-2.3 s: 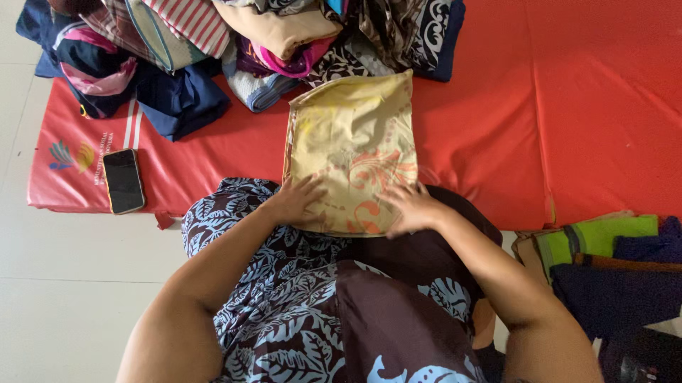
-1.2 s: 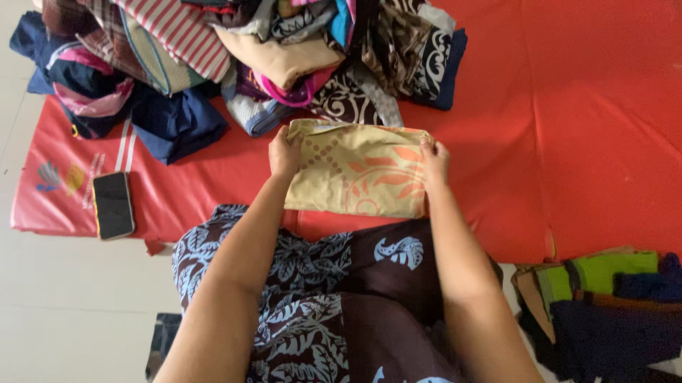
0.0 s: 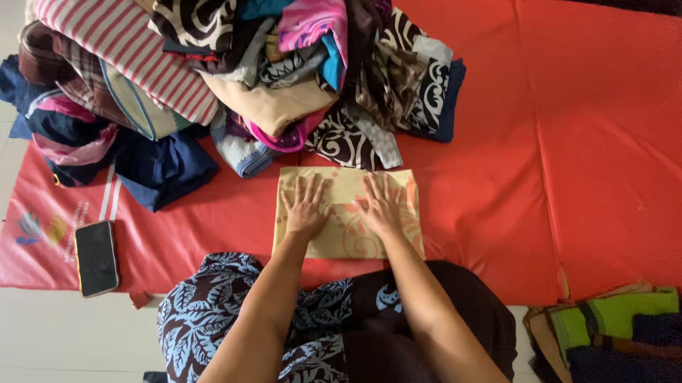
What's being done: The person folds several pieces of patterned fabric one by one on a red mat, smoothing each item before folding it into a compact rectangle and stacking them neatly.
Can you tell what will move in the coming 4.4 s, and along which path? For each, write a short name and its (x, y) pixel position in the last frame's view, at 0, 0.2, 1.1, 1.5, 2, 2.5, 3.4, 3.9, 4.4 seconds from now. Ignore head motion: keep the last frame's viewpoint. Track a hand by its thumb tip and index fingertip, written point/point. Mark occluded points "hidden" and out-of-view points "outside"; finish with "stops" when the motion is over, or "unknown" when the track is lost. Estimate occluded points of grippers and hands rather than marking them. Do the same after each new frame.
yellow floral cloth: (347, 213) (346, 223) (347, 229) (348, 214) (347, 217) (348, 224) (334, 225) (332, 227) (343, 226)
left hand: (332, 208)/(323, 182) (317, 210)/(303, 184) (286, 259)/(295, 248) (275, 193)/(275, 190) (331, 209)/(324, 182) (311, 247)/(304, 207) (295, 210)/(285, 185) (301, 225)/(294, 201) (287, 222)/(254, 203)
right hand: (354, 201)/(365, 176) (380, 206)/(396, 182) (415, 259)/(409, 250) (419, 199)/(418, 195) (369, 202)/(366, 187) (383, 229)/(396, 196) (381, 205)/(386, 191) (346, 222)/(363, 196) (331, 212)/(341, 187)

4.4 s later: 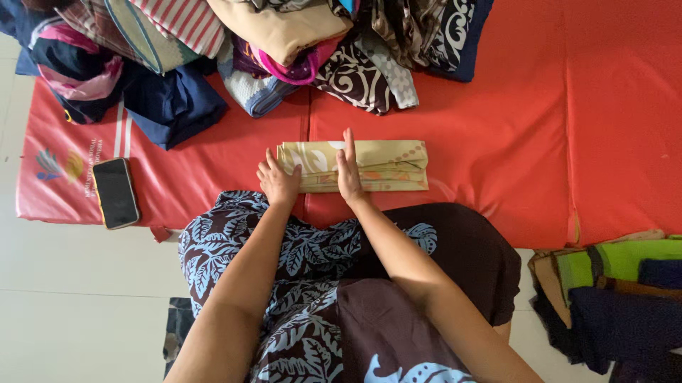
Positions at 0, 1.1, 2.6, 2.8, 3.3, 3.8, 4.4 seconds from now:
yellow floral cloth: (355, 166) (399, 168) (477, 145) (491, 148) (480, 150) stops
brown swirl-patterned cloth: (405, 30) (405, 30) (405, 30) (405, 30) (396, 28) (366, 126) (343, 194)
left hand: (299, 168)/(266, 149) (377, 180)/(379, 155) (434, 180)/(443, 160) (423, 152)/(424, 126) (374, 78)/(365, 52) (331, 153)/(332, 141) (282, 166)/(277, 142)
right hand: (343, 152)/(352, 130) (408, 168)/(426, 166) (458, 174)/(479, 159) (441, 147)/(461, 130) (378, 73)/(382, 50) (373, 160)/(365, 153) (397, 166)/(402, 144)

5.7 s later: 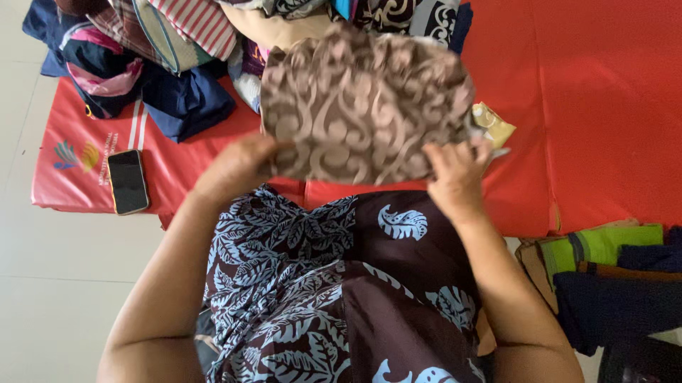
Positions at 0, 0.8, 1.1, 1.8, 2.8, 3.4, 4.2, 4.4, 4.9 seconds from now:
brown swirl-patterned cloth: (365, 109) (349, 178) (341, 184) (350, 124) (333, 177) (329, 151) (329, 146) (334, 159) (334, 160)
left hand: (274, 170)/(286, 145) (272, 178)/(282, 179) (282, 164)/(269, 155) (288, 113)/(289, 102) (250, 214)/(260, 217) (269, 146)/(259, 147) (316, 155)/(310, 129) (327, 147)/(315, 122) (305, 146)/(290, 123)
right hand: (432, 175)/(429, 150) (428, 203)/(418, 202) (393, 174)/(412, 156) (412, 122)/(437, 99) (418, 225)/(411, 211) (388, 132)/(400, 108) (324, 165)/(324, 142) (321, 154)/(320, 134) (351, 140)/(364, 113)

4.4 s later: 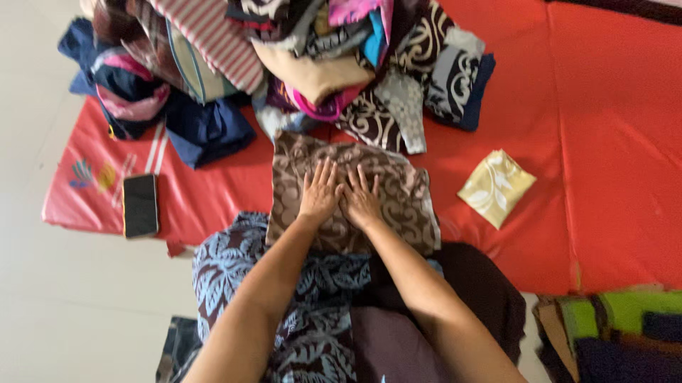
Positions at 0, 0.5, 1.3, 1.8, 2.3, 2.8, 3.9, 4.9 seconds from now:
brown swirl-patterned cloth: (350, 197) (350, 197) (347, 192) (352, 195) (353, 178) (353, 179) (351, 183) (363, 204)
left hand: (344, 185)/(334, 160) (322, 183)/(309, 160) (304, 231)/(306, 211) (277, 214)/(280, 210) (281, 155)/(277, 150) (300, 152)/(285, 131) (289, 189)/(294, 176) (285, 191)/(270, 175)
right hand: (338, 192)/(337, 171) (368, 180)/(383, 155) (386, 252)/(384, 213) (429, 228)/(420, 218) (427, 163)/(431, 164) (412, 161)/(423, 148) (406, 209)/(403, 191) (344, 186)/(357, 163)

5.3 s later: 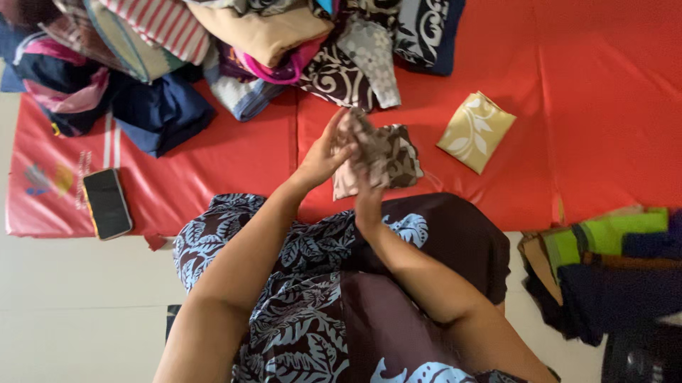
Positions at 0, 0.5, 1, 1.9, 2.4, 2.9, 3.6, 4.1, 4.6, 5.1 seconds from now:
brown swirl-patterned cloth: (375, 154) (380, 153) (374, 158) (450, 137) (470, 134) stops
grey floral cloth: (370, 55) (370, 55) (370, 55) (370, 55) (370, 55) (370, 55) (361, 85) (285, 157) (311, 187) (314, 184)
left hand: (350, 154)/(336, 113) (373, 176)/(370, 143) (373, 177)/(362, 141) (423, 129)/(415, 123) (437, 161)/(449, 148) (371, 124)/(370, 98) (356, 142)/(357, 123) (235, 140)/(250, 131) (243, 179)/(231, 176) (239, 186)/(229, 183)
right hand: (364, 170)/(373, 157) (405, 149)/(438, 142) (381, 148)/(404, 127) (459, 154)/(504, 136) (459, 157)/(480, 141) (383, 127)/(395, 107) (365, 134)/(363, 129) (341, 181)/(339, 167) (358, 196)/(357, 169) (372, 146)/(376, 138)

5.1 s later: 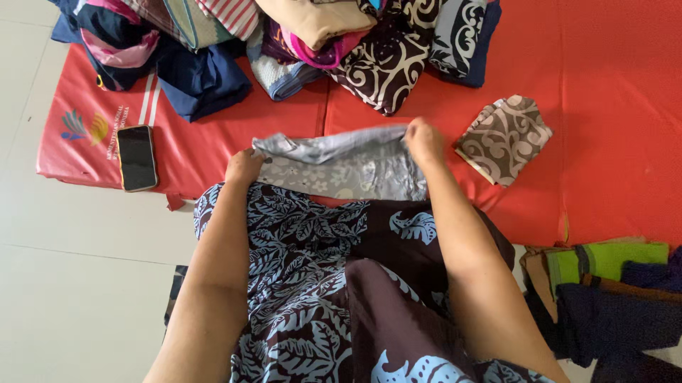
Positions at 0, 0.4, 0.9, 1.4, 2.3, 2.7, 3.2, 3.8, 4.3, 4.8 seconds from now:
grey floral cloth: (339, 165) (338, 149) (342, 154) (348, 156) (384, 118) (363, 166) (355, 160) (356, 160) (359, 150) (360, 153)
left hand: (264, 155)/(254, 150) (272, 165)/(256, 147) (285, 164)/(268, 148) (366, 141)/(364, 126) (333, 109)/(330, 98) (329, 190)/(327, 184) (323, 134)/(314, 141) (326, 128)/(321, 131) (340, 199)/(349, 173) (327, 196)/(337, 173)
right hand: (405, 135)/(410, 128) (390, 167)/(399, 145) (406, 180)/(421, 169) (363, 146)/(364, 129) (433, 116)/(439, 107) (396, 209)/(398, 199) (367, 149)/(383, 129) (393, 157)/(397, 131) (390, 197)/(383, 175) (385, 203)/(381, 188)

